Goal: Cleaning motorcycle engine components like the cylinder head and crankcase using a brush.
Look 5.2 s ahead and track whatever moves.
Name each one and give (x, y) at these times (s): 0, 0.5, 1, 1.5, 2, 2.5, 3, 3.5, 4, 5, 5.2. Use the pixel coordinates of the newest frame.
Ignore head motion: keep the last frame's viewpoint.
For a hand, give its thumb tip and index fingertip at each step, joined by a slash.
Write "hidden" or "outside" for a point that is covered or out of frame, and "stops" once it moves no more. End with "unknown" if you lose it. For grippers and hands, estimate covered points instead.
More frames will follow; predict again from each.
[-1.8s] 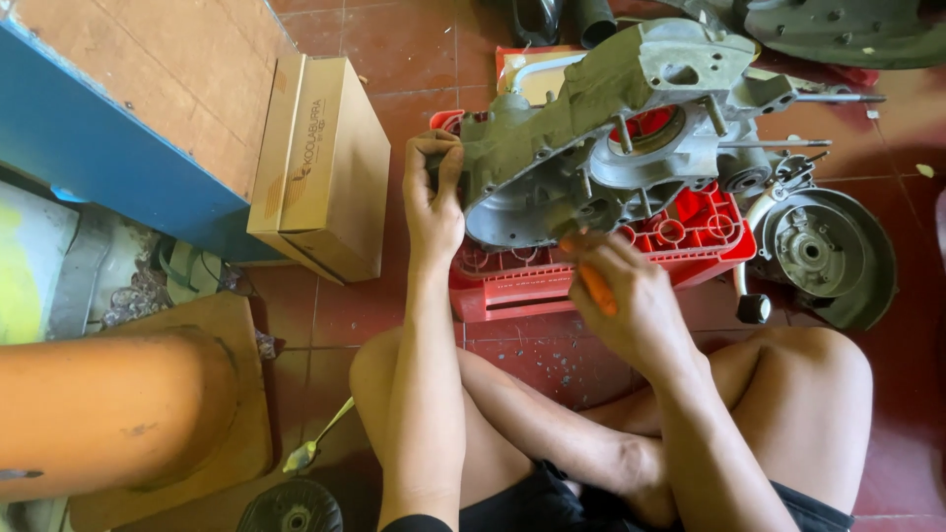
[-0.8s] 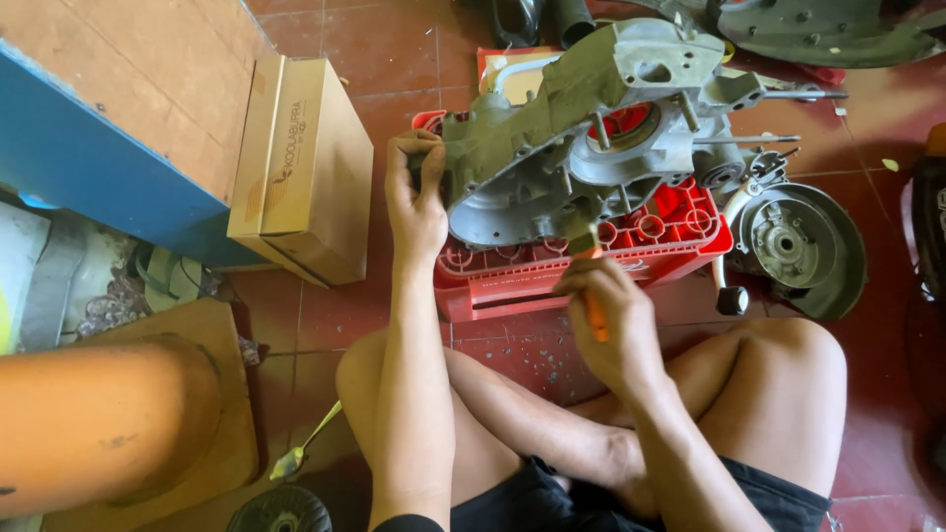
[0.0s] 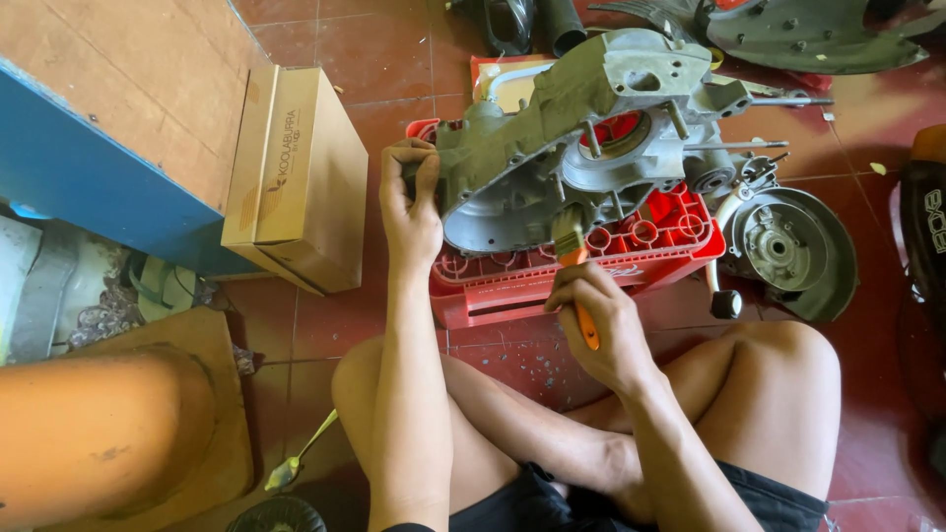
orange-handled paintbrush: (576, 278) (522, 263) (530, 222) (519, 190) (488, 264) (623, 80) (356, 77) (353, 161) (427, 303) (512, 258) (525, 260)
left hand: (436, 157)/(439, 160) (433, 158)/(435, 159) (434, 160)/(437, 163) (431, 159)/(434, 161) (430, 162)/(432, 164) (423, 174)/(420, 164) (394, 182)/(399, 162) (383, 185)/(407, 169) (406, 184)/(395, 149) (417, 187)/(403, 152) (416, 186)/(402, 151)
right hand: (564, 305)/(551, 312) (498, 263)/(495, 258) (552, 203)/(526, 213) (524, 195)/(525, 192) (515, 298)/(515, 300) (566, 100)/(573, 86) (364, 99)/(370, 78) (353, 161)/(364, 143) (421, 309)/(414, 296) (497, 261)/(496, 256) (520, 267)/(514, 261)

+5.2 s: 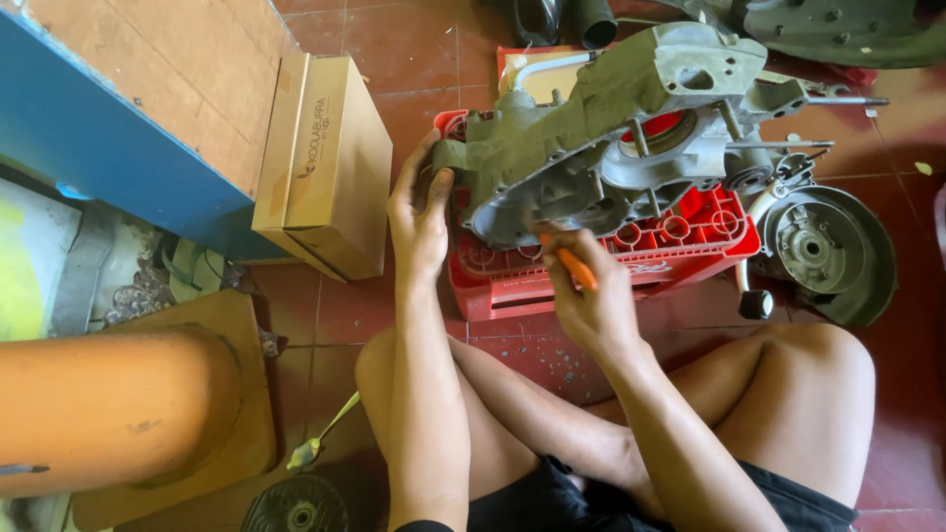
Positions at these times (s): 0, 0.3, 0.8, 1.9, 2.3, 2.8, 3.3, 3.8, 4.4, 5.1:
orange-handled paintbrush: (556, 248) (548, 287) (635, 281) (611, 277) (659, 293) (674, 275) (757, 257) (711, 210) (754, 207) (871, 203)
right hand: (550, 255)/(545, 249) (546, 297)/(544, 295) (622, 288)/(615, 297) (599, 276)/(596, 270) (635, 301)/(631, 290) (671, 288)/(660, 278) (761, 266)/(749, 259) (706, 210)/(708, 208) (757, 208)/(758, 204) (870, 218)/(888, 208)

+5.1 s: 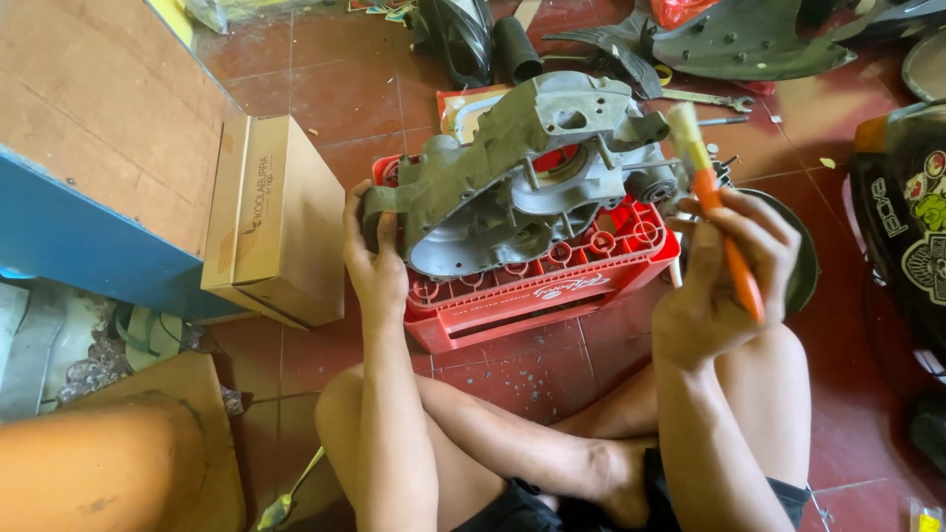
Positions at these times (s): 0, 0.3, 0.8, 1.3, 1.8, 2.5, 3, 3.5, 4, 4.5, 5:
orange-handled paintbrush: (712, 207) (739, 74) (582, 11) (524, 63) (331, 179) (357, 280) (545, 264) (546, 288) (535, 295) (521, 296) (476, 239)
left hand: (394, 215)/(373, 186) (394, 217)/(373, 189) (385, 216)/(363, 187) (385, 219)/(364, 192) (369, 224)/(359, 193) (340, 226)/(362, 191) (378, 214)/(365, 187) stops
right hand: (715, 219)/(725, 210) (763, 53)/(784, 39) outside/(627, 2) (524, 13)/(513, 19) (315, 175)/(328, 150) (342, 282)/(342, 278) (542, 274)/(539, 265) (539, 297)/(536, 289) (534, 304)/(532, 297) (517, 303)/(513, 296) (461, 241)/(461, 217)

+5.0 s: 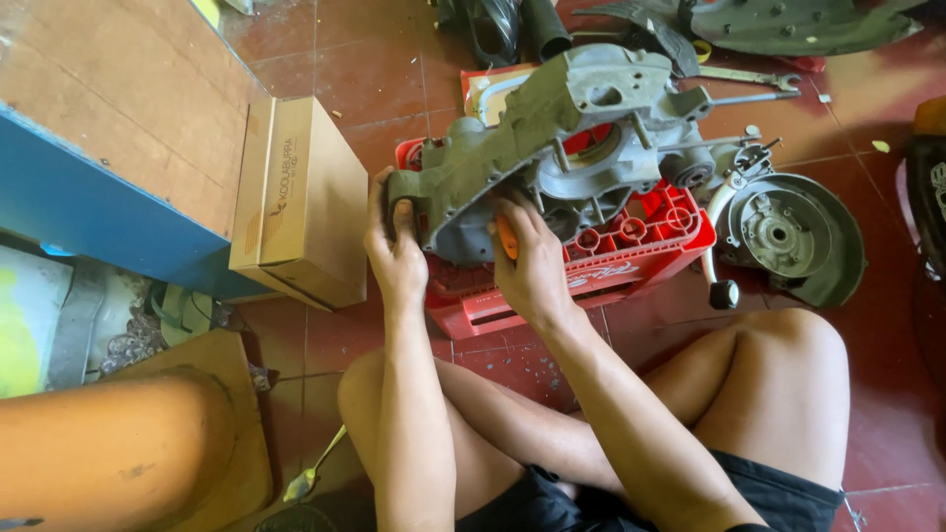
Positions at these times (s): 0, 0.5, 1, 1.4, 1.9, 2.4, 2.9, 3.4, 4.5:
orange-handled paintbrush: (504, 225) (520, 206) (524, 226) (490, 258) (491, 271) (535, 260) (525, 240) (504, 235) (600, 269)
left hand: (407, 199)/(391, 169) (409, 200)/(394, 170) (412, 200)/(397, 170) (410, 201)/(395, 169) (409, 199)/(393, 169) (410, 199)/(393, 168) (408, 200)/(392, 169) (409, 201)/(393, 170) (544, 238)/(530, 220)
right hand: (488, 227)/(489, 202) (497, 210)/(498, 193) (532, 234)/(519, 221) (499, 263)/(485, 258) (499, 280)/(479, 275) (531, 268)/(523, 261) (510, 249)/(504, 248) (484, 248)/(484, 233) (603, 279)/(611, 271)

